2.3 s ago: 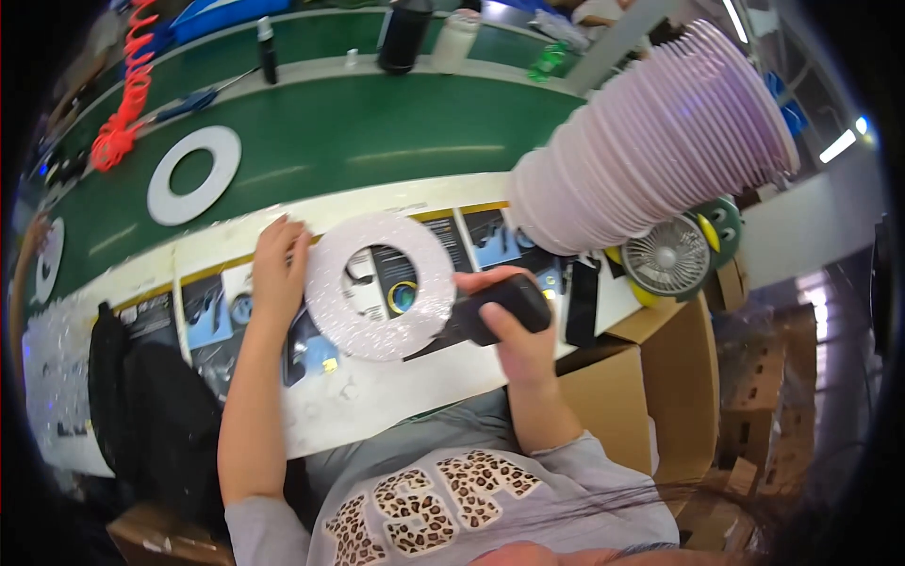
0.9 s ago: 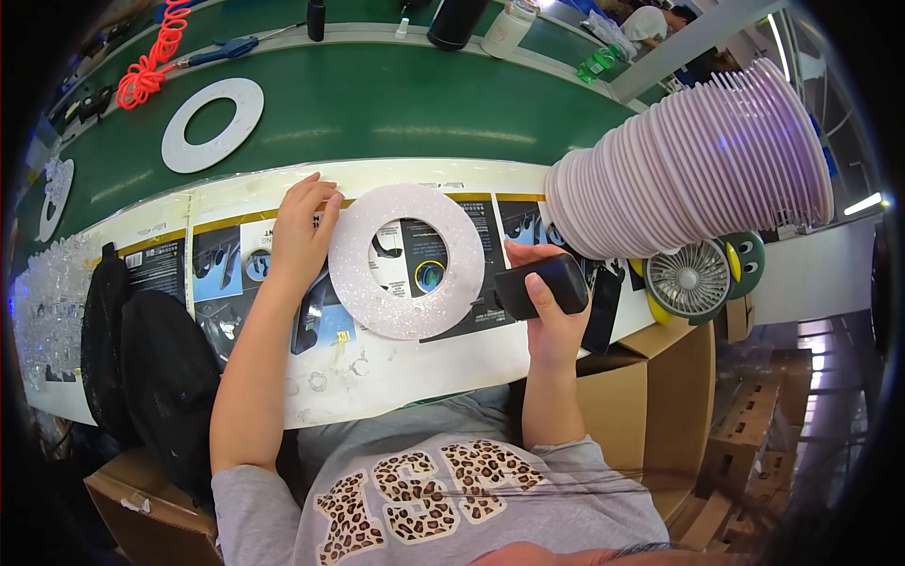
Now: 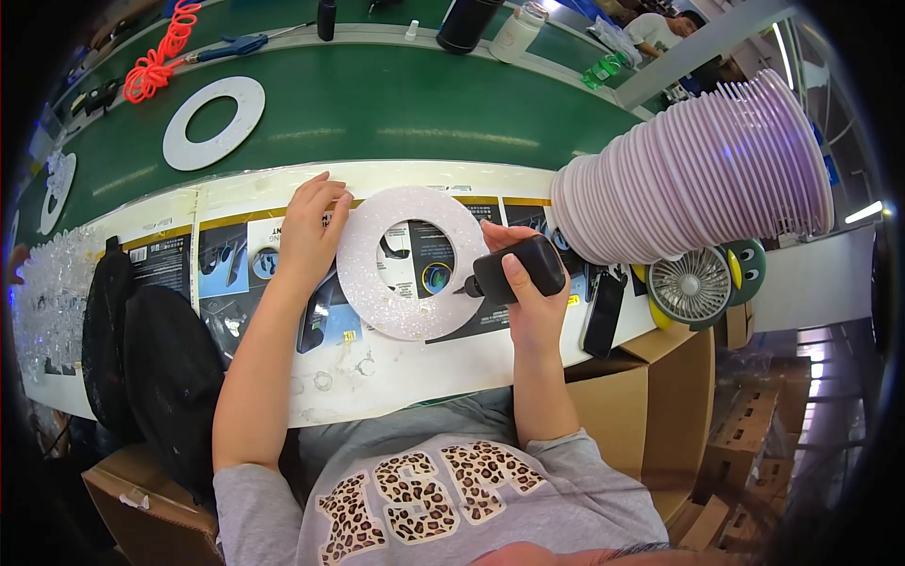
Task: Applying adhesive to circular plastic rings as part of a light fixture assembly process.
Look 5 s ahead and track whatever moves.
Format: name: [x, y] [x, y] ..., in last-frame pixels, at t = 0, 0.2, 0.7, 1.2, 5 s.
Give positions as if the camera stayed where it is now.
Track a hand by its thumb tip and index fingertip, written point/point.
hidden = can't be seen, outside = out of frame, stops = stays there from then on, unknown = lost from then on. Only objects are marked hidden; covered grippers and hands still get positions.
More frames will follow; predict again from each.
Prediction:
black glue bottle: [516, 270] [517, 270] [530, 260] [525, 257] [526, 220]
right hand: [505, 257]/[506, 230] [505, 258]/[507, 229] [520, 245]/[526, 216] [515, 241]/[519, 214] [512, 201]/[519, 176]

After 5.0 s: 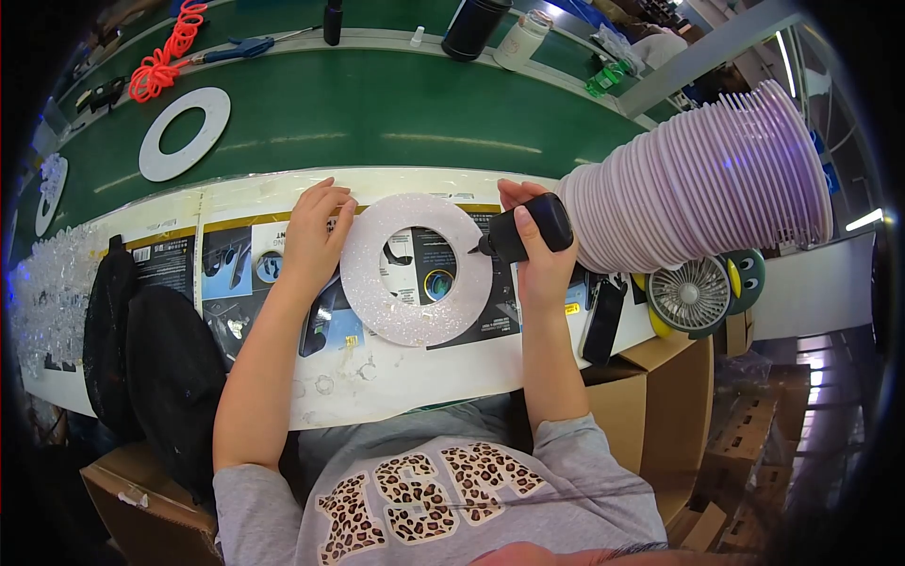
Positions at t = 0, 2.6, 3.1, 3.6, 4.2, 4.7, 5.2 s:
black glue bottle: [527, 229] [538, 209] [542, 212] [546, 215] [563, 223] [559, 229] [522, 237]
white plastic ring: [417, 270] [417, 270] [417, 270] [420, 268] [427, 264] [392, 93] [392, 93]
right hand: [514, 211]/[522, 185] [531, 185]/[537, 165] unknown

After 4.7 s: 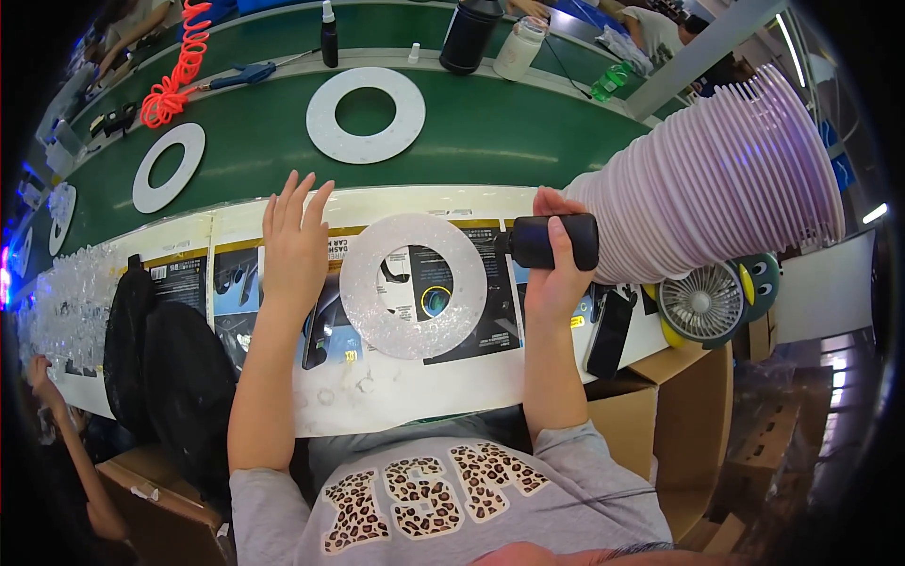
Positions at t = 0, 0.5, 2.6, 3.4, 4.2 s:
black glue bottle: [552, 242] [512, 253] [496, 262] [541, 257] [551, 263]
right hand: [552, 222]/[565, 200] [488, 250]/[493, 220] [470, 257]/[467, 225] [527, 244]/[527, 223] [562, 243]/[553, 228]

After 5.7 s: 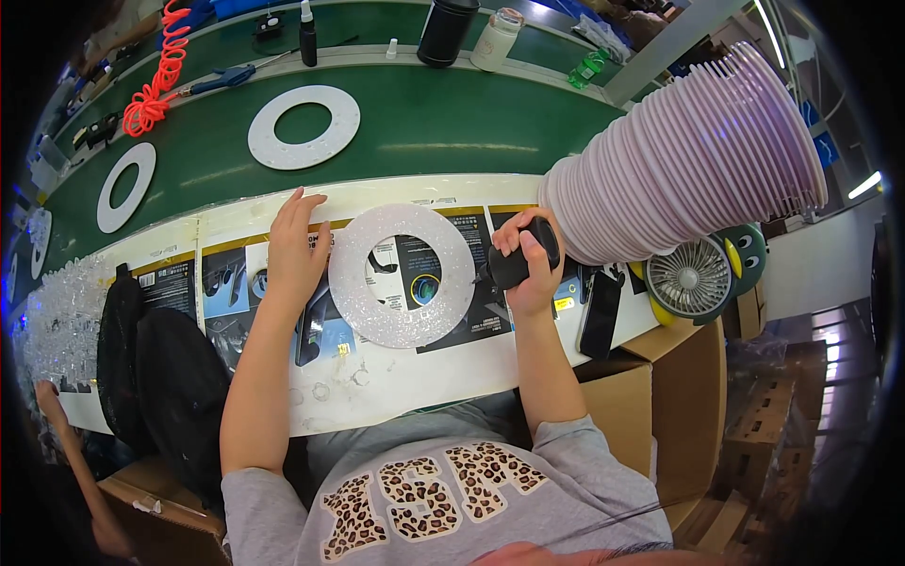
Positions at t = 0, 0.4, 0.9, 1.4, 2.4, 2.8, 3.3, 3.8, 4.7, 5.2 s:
black glue bottle: [522, 255] [528, 264] [518, 269] [516, 270] [516, 269] [517, 267] [536, 263] [482, 280] [470, 284] [468, 286]
right hand: [522, 238]/[520, 226] [534, 247]/[529, 232] [521, 254]/[515, 239] [516, 255]/[512, 243] [519, 252]/[513, 244] [521, 248]/[515, 237] [579, 244]/[547, 229] [547, 260]/[503, 243] [526, 238]/[484, 258] [523, 240]/[482, 260]

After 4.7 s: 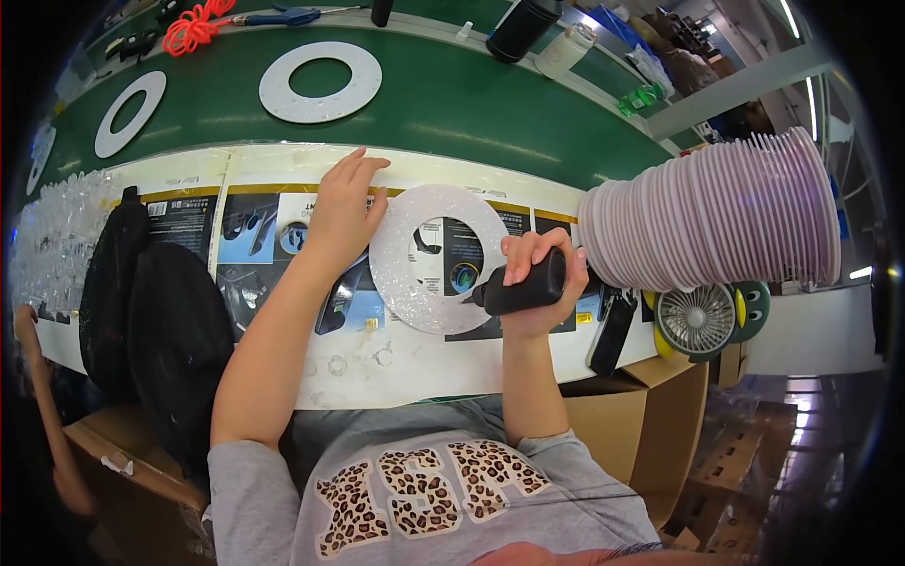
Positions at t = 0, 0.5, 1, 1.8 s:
black glue bottle: [522, 283] [519, 284] [508, 283] [502, 282]
right hand: [584, 251]/[541, 260] [581, 252]/[538, 262] [571, 244]/[527, 256] [561, 242]/[518, 257]

